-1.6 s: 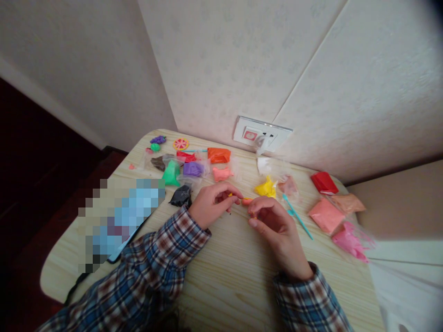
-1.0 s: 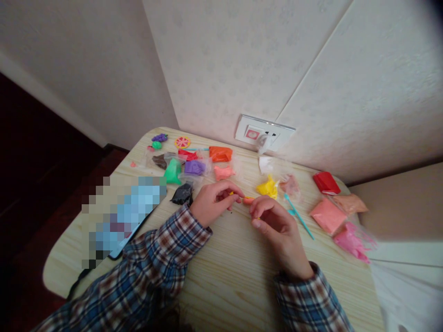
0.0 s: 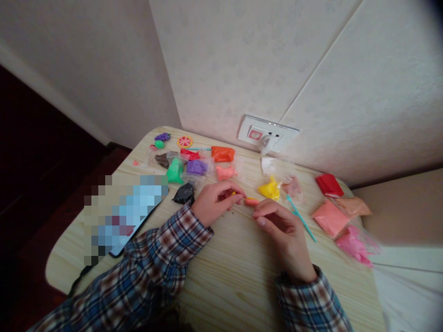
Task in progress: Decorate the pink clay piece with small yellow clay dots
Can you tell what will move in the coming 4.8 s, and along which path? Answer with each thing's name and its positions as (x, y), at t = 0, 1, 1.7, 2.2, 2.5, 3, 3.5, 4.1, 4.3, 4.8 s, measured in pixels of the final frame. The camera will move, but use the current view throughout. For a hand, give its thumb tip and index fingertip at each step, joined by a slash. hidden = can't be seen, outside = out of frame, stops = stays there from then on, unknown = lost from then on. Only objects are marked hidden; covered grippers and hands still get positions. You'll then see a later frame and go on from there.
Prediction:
pink and yellow clay piece: (251, 201) (252, 200) (251, 198) (252, 195) (250, 202) (249, 199) (257, 204) (261, 209) (261, 207) (258, 209)
left hand: (243, 197)/(244, 199) (251, 220)/(252, 199) (245, 202)/(249, 198) (252, 199)/(251, 196) (246, 202)/(250, 199) (241, 202)/(248, 198) (251, 204)/(254, 201) (262, 218)/(262, 208) (260, 211)/(261, 205) (261, 212)/(263, 208)
right hand: (255, 218)/(255, 221) (272, 207)/(269, 224) (266, 207)/(265, 217) (265, 207)/(266, 212) (274, 205)/(266, 215) (264, 205)/(266, 207) (266, 204)/(266, 204) (271, 209)/(269, 211) (270, 209)/(267, 209) (269, 209)/(265, 208)

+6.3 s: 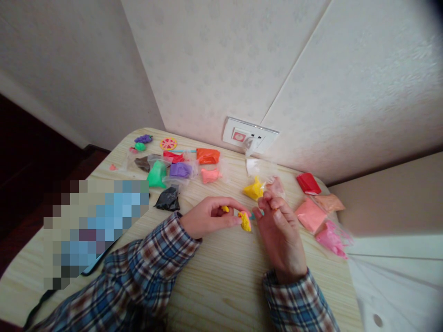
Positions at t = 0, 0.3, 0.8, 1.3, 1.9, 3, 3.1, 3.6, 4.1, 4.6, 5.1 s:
pink and yellow clay piece: (245, 221) (245, 222) (246, 226) (243, 222) (242, 220) (243, 219) (243, 219) (237, 213) (238, 214) (237, 208) (237, 206)
small yellow clay strip: (225, 209) (225, 210) (225, 211) (224, 207) (223, 206) (223, 207) (224, 208) (226, 207) (232, 207) (238, 206) (246, 205)
left hand: (247, 225)/(248, 218) (247, 225)/(247, 218) (247, 234)/(244, 220) (246, 227)/(242, 216) (247, 223)/(240, 214) (249, 222)/(246, 215) (248, 222)/(248, 214) (242, 221)/(242, 212) (234, 220)/(242, 218) (238, 214)/(242, 207) (243, 207)/(243, 202)
right hand: (273, 210)/(270, 210) (272, 213)/(271, 213) (247, 220)/(245, 220) (250, 220)/(243, 218) (256, 222)/(246, 211) (237, 229)/(242, 206) (237, 228)/(242, 207) (239, 221)/(239, 210) (234, 213)/(234, 211) (244, 209)/(244, 209) (252, 207)/(253, 209)

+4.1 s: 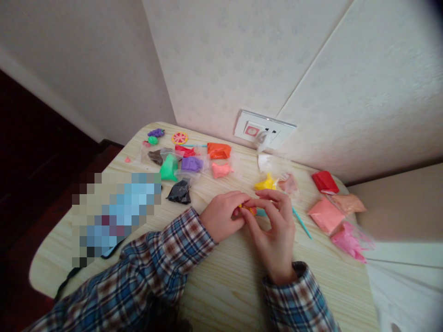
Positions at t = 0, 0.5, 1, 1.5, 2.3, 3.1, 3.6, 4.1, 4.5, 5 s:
pink and yellow clay piece: (249, 209) (249, 203) (250, 201) (248, 200) (247, 200) (246, 199) (246, 198) stops
small yellow clay strip: (243, 202) (250, 201) (258, 200) (255, 203) (254, 201) (256, 203) (256, 203) (255, 205) (254, 206) (258, 205)
left hand: (244, 215)/(253, 214) (250, 209)/(254, 203) (257, 201)/(256, 198) (254, 200)/(254, 198) (254, 202)/(252, 197) (253, 201)/(252, 197) (250, 197)/(251, 196) (249, 197)/(252, 197) (249, 196)/(254, 198) (247, 193)/(254, 197)
right hand: (245, 208)/(246, 206) (256, 205)/(256, 205) (265, 203)/(265, 205) (262, 204)/(261, 208) (268, 202)/(265, 202) (265, 202)/(261, 204) (265, 205)/(263, 205) (262, 208)/(262, 207) (262, 209)/(260, 208) (267, 207)/(266, 209)

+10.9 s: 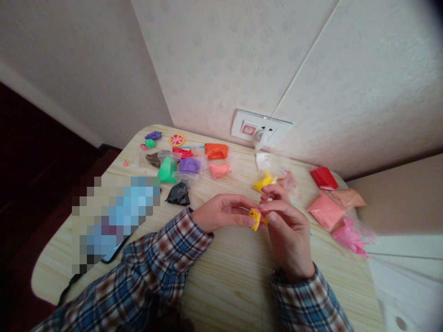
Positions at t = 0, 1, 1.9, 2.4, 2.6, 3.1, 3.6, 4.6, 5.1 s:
pink and yellow clay piece: (255, 219) (255, 219) (256, 222) (247, 207) stops
small yellow clay strip: (264, 220) hidden hidden (261, 211) (260, 210) (258, 210) stops
left hand: (259, 225)/(260, 216) (259, 226)/(262, 216) (261, 230)/(261, 222) (245, 205)/(254, 206) (245, 204)/(255, 203) stops
right hand: (265, 211)/(260, 209) (257, 216)/(257, 204) (261, 217)/(256, 203) (271, 209)/(268, 208) (267, 209)/(267, 209) (263, 209)/(263, 209) stops

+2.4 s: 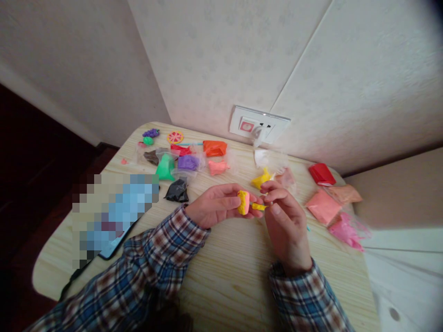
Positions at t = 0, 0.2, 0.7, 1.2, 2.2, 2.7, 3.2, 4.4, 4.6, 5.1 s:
right hand: (269, 205)/(265, 204) (264, 205)/(264, 205) (260, 205)/(260, 205) (259, 204)/(260, 204) stops

